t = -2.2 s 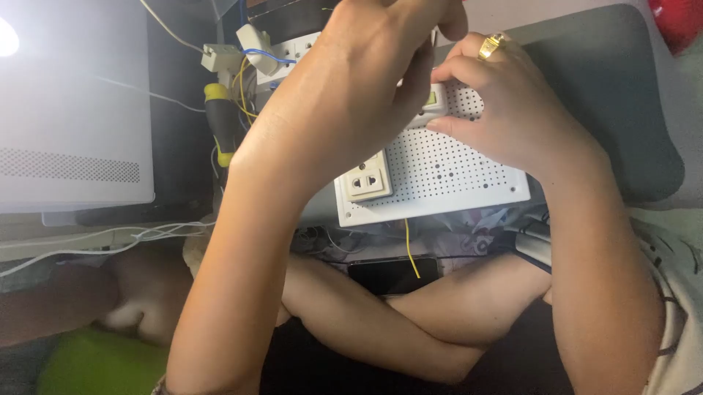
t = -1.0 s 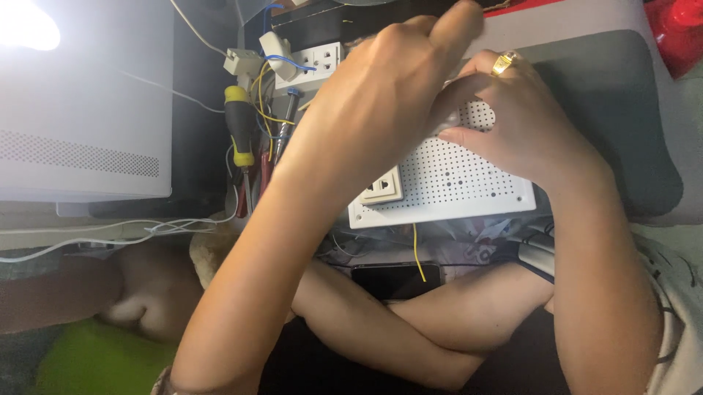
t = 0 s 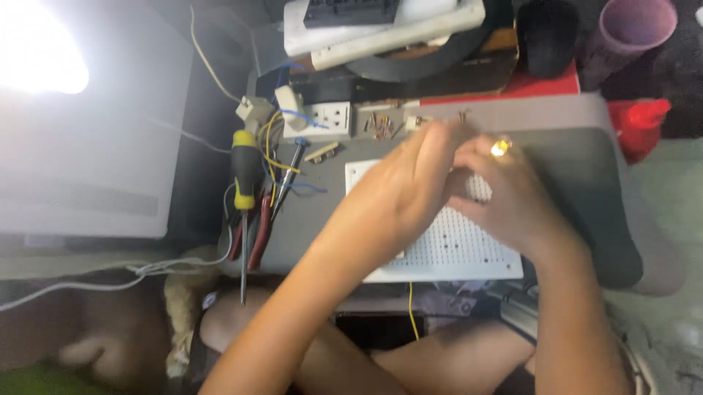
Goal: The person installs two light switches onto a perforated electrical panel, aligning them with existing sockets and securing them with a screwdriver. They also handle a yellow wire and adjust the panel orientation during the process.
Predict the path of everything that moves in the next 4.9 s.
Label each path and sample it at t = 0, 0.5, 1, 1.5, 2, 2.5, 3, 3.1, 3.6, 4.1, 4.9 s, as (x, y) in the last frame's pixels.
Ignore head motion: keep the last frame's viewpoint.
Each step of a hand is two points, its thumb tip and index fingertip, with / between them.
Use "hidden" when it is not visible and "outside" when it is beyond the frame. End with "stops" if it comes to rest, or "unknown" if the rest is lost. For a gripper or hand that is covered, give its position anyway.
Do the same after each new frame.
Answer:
left hand: (458, 176)/(468, 141) (419, 146)/(460, 130) (442, 159)/(470, 131) (432, 156)/(469, 148) (440, 153)/(475, 143) (438, 153)/(475, 143) (437, 151)/(482, 148) (439, 158)/(480, 142) (446, 156)/(463, 129) (447, 157)/(473, 132) (435, 153)/(475, 139)
right hand: (446, 203)/(455, 174) (447, 187)/(447, 171) (443, 190)/(453, 170) (446, 185)/(438, 164) (443, 182)/(435, 169) (451, 180)/(437, 171) (455, 184)/(438, 167) (459, 183)/(439, 179) (443, 187)/(450, 167) (446, 186)/(453, 172) (443, 183)/(442, 175)

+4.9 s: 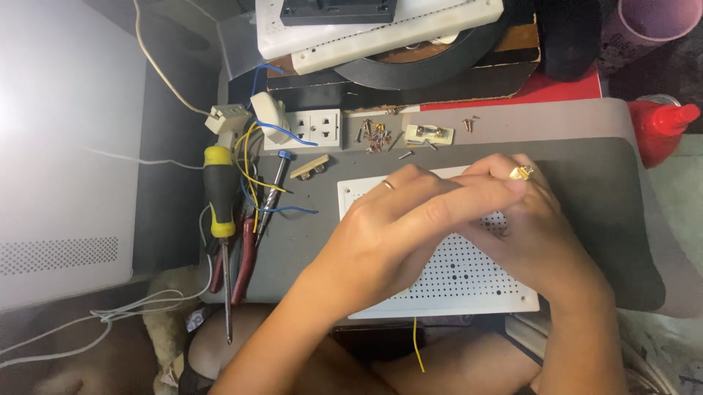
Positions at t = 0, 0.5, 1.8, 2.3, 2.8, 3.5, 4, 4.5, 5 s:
white perforated electrical panel: (436, 241) (436, 241) (452, 260) (451, 302) (444, 288) stops
white switch with green rocker: hidden hidden (450, 220) (430, 262) (433, 263) (433, 265) stops
small black screwdriver with blue cap: hidden hidden (365, 199) (381, 288) (386, 241) hidden hidden hidden hidden
left hand: (448, 202)/(501, 193) (430, 187)/(489, 204) (380, 218)/(364, 199) (400, 310)/(361, 308) (427, 254)/(394, 190) (432, 255)/(434, 217) (435, 250)/(436, 231) (424, 255)/(451, 247) (415, 257)/(447, 249)
right hand: (449, 212)/(446, 199) (458, 214)/(447, 192) (460, 241)/(446, 202) (451, 264)/(419, 239) (431, 286)/(419, 242) (432, 279)/(419, 242) (432, 287)/(427, 238) (429, 285)/(425, 244) (433, 290)/(423, 229)

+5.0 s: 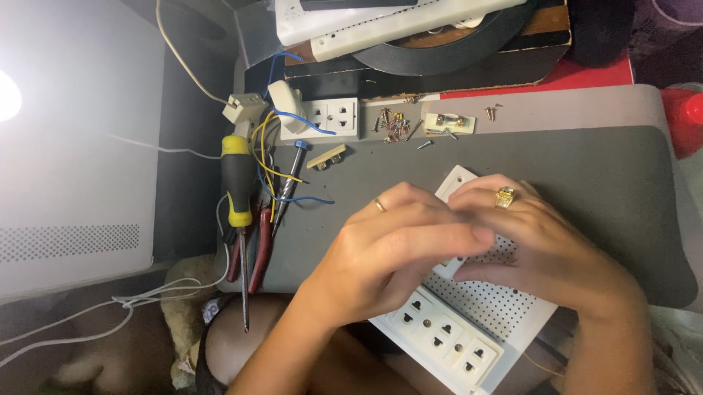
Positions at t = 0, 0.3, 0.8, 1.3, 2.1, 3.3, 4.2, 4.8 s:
small black screwdriver with blue cap: hidden hidden hidden hidden (487, 260) (489, 251) (454, 232) (422, 205)
left hand: (444, 247)/(477, 239) (444, 237)/(475, 232) (458, 239)/(470, 236) (448, 253)/(443, 226) (472, 258)/(515, 276) (472, 244)/(510, 264) (462, 248)/(476, 241) (446, 252)/(462, 225)
right hand: (454, 283)/(444, 221) (455, 281)/(446, 214) (452, 281)/(443, 222) (454, 281)/(442, 232) (466, 246)/(448, 229) (465, 243)/(453, 230) (453, 277)/(443, 225) (455, 282)/(447, 234)

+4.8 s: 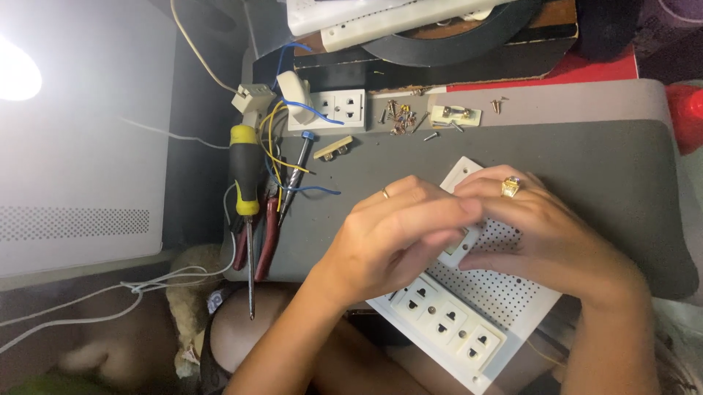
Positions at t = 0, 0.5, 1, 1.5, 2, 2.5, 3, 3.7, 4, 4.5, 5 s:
white perforated electrical panel: (470, 271) (470, 271) (476, 277) (476, 275) (461, 268) (442, 264) (439, 264) (438, 272) stops
white switch with green rocker: (456, 242) (453, 241) (453, 252) (444, 261) (434, 239) (415, 250) (415, 250) (415, 250) (415, 250) (415, 250) hidden
white switch with yellow wires: (295, 97) (295, 97) (295, 97) (295, 97) (295, 97) (292, 91) (298, 95) (414, 217) (452, 224) (523, 232) (489, 222)
small black screwdriver with blue cap: (429, 190) (409, 174) (431, 209) (420, 214) (398, 203) (280, 112) (274, 102) (360, 186) (406, 191) (345, 185) (350, 216)
left hand: (452, 234)/(469, 207) (416, 204)/(448, 185) (446, 279)/(468, 224) (448, 283)/(444, 229) (425, 250)/(443, 211) (305, 140)/(300, 98) (295, 132)/(298, 95) (394, 219)/(401, 187) (428, 221)/(439, 203) (342, 211)/(350, 188) (486, 261)/(474, 206)
right hand: (458, 270)/(451, 223) (457, 268)/(444, 227) (562, 242)/(596, 197) (534, 247)/(567, 187) (559, 218)/(558, 236) (522, 221)/(554, 222) (523, 221)/(550, 220) (471, 239)/(460, 173) (452, 256)/(456, 208) (521, 251)/(522, 234) (478, 244)/(492, 229)

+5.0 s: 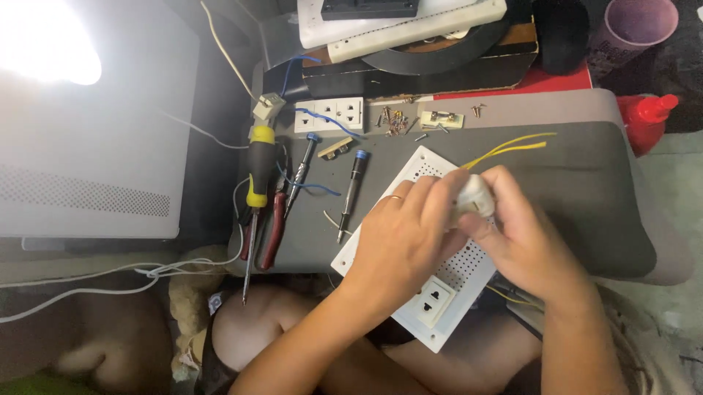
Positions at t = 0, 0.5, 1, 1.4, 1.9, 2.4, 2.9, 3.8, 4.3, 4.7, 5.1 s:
white switch with yellow wires: (471, 200) (417, 194) (414, 181) (407, 175) (411, 176) (413, 177) (414, 180) (428, 187) (433, 189) (435, 191) (440, 197)
left hand: (469, 226)/(457, 177) (427, 199)/(424, 198) (413, 183)/(429, 189) (396, 172)/(430, 177) (405, 173)/(433, 181) (408, 178)/(434, 185) (409, 180)/(435, 189) (435, 192)/(432, 196) (438, 195)/(433, 197) (439, 198)/(434, 198) (446, 204)/(435, 202)
right hand: (462, 214)/(474, 206) (474, 237)/(481, 187) (490, 219)/(483, 195) (480, 238)/(479, 240) (478, 228)/(478, 236) (469, 227)/(481, 228) (464, 234)/(471, 226) (483, 270)/(476, 226) (464, 261)/(463, 255) (464, 253)/(466, 239) (461, 252)/(463, 236)

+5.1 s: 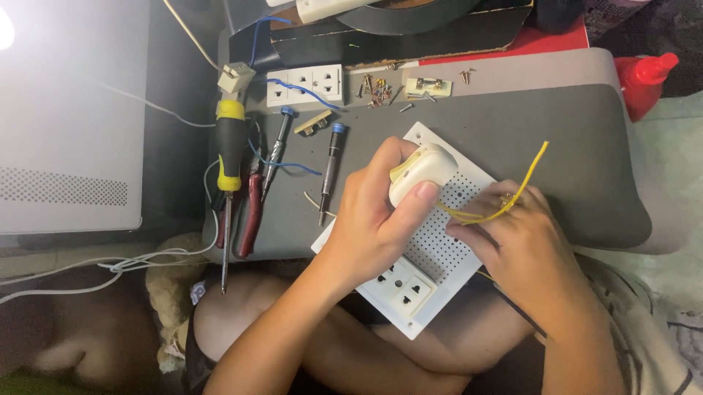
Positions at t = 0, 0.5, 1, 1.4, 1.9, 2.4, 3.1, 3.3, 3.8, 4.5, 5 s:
white perforated electrical panel: (412, 226) (412, 226) (411, 233) (410, 235) (407, 242) stops
white switch with yellow wires: (423, 176) (428, 184) (440, 195) (439, 203) (435, 220) (434, 234) (438, 237) (437, 234) (433, 223) stops
left hand: (429, 184)/(418, 181) (436, 195)/(419, 186) (451, 212)/(437, 192) (449, 219)/(435, 196) (448, 243)/(425, 207) (449, 253)/(424, 218) (455, 255)/(424, 222) (450, 251)/(423, 223) (445, 239)/(422, 216) stops
right hand: (448, 234)/(450, 217) (448, 222)/(445, 216) (447, 235)/(438, 200) (442, 239)/(431, 211) (439, 250)/(445, 199) (444, 244)/(438, 247) (498, 265)/(509, 246) (488, 250)/(481, 238) (476, 284)/(475, 282) (474, 262)/(476, 272) (467, 269)/(471, 271)

